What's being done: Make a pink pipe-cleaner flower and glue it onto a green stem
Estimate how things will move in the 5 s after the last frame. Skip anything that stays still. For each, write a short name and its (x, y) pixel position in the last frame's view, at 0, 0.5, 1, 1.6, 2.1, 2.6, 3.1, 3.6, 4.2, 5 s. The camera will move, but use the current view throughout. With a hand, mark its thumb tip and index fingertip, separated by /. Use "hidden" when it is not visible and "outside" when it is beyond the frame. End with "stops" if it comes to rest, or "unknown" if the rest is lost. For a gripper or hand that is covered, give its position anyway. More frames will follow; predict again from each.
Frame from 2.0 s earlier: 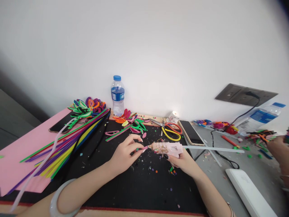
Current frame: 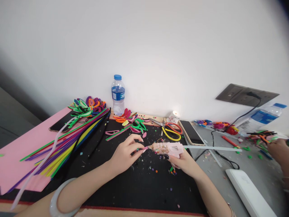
pale pink hot glue gun: (171, 149) (170, 149) (169, 150) (170, 149) (171, 149) (181, 139) (211, 135) (217, 142) (219, 145) (219, 145)
right hand: (166, 156)/(164, 152) (165, 156)/(163, 153) (164, 157)/(159, 150) (166, 156)/(164, 153) (166, 156)/(164, 152) (174, 144)/(172, 142) (208, 141)/(216, 138) (219, 142)/(232, 142) (152, 148)/(151, 145) (149, 149)/(152, 151)

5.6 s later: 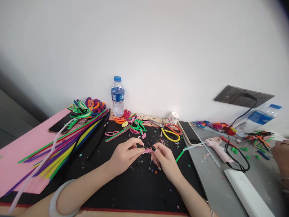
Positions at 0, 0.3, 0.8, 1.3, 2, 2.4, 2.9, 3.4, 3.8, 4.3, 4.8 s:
small pink pipe-cleaner flower: (148, 151) (148, 150) (150, 148) (148, 153) (148, 154) (148, 157) (148, 156) (148, 151) (147, 152) (146, 150) (147, 148)
left hand: (141, 152)/(146, 151) (142, 150)/(146, 151) (143, 149)/(146, 143) (147, 154)/(148, 151) (148, 155)/(148, 153) (149, 159)/(149, 155) (149, 157)/(149, 155) (147, 153)/(146, 150) (147, 154)/(147, 153) (146, 151)/(145, 149) (146, 150)/(146, 147)
right hand: (153, 147)/(153, 152) (154, 147)/(155, 154) (154, 147)/(156, 156) (153, 151)/(155, 159) (153, 152)/(156, 160) (153, 152)/(156, 160) (154, 150)/(157, 160) (154, 151)/(153, 159) (155, 149)/(153, 152) (154, 151)/(153, 155) (152, 152)/(149, 155)

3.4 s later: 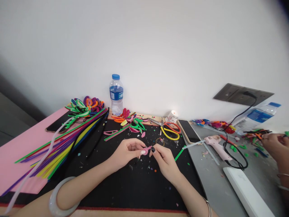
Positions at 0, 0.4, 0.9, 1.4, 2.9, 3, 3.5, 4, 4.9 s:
small pink pipe-cleaner flower: (147, 149) (146, 151) (145, 149) (146, 147) (141, 142) (141, 142) (146, 147) (146, 149) (146, 153)
left hand: (146, 152)/(145, 149) (146, 153)/(146, 151) (145, 149)/(145, 148) (146, 148)/(145, 146) (141, 142)/(141, 140) (141, 142)/(140, 140) (146, 148)/(145, 146) (146, 149)/(145, 148) (147, 153)/(145, 146)
right hand: (154, 149)/(152, 157) (154, 148)/(152, 150) (153, 150)/(152, 154) (151, 151)/(149, 153) (142, 169)/(136, 144) (142, 167)/(137, 144) (152, 152)/(149, 147) (150, 153)/(146, 146) (149, 154)/(144, 153)

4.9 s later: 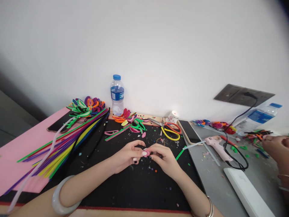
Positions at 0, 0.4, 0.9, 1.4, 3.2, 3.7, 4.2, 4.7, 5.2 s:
pale pink hot glue gun: (216, 144) (216, 144) (216, 144) (216, 144) hidden (170, 145) (166, 147) stops
small pink pipe-cleaner flower: (147, 153) (147, 151) (146, 148) (142, 143) (140, 141) (140, 140) (141, 141) (140, 144) (142, 144)
left hand: (147, 153)/(146, 146) (147, 151)/(147, 146) (145, 147)/(147, 143) (142, 144)/(143, 142) (140, 141)/(141, 138) (139, 141)/(140, 137) (141, 142)/(142, 139) stops
right hand: (150, 155)/(145, 153) (150, 154)/(146, 153) (152, 151)/(147, 146) (162, 142)/(158, 139) unknown

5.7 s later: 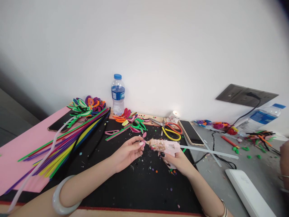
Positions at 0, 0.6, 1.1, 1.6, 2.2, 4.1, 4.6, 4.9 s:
pale pink hot glue gun: (169, 147) (169, 147) (169, 147) (169, 147) (169, 147) (200, 132) (219, 142) (219, 143)
right hand: (161, 155)/(159, 146) (161, 154)/(158, 145) (161, 154)/(157, 145) (161, 154)/(157, 146) (161, 153)/(158, 145) (196, 137)/(199, 135) (215, 146)/(221, 145) unknown

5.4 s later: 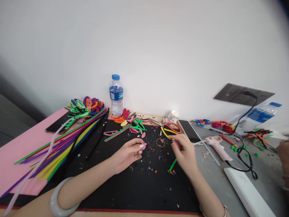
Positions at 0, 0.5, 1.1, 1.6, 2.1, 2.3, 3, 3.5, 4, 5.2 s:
right hand: (175, 142)/(170, 138) (156, 158)/(148, 146) (156, 160)/(148, 147) (155, 162)/(147, 148) (155, 162)/(147, 149) (155, 162)/(147, 150) (152, 150)/(147, 139) (152, 155)/(147, 141) (152, 157)/(146, 142) (152, 159)/(145, 144)

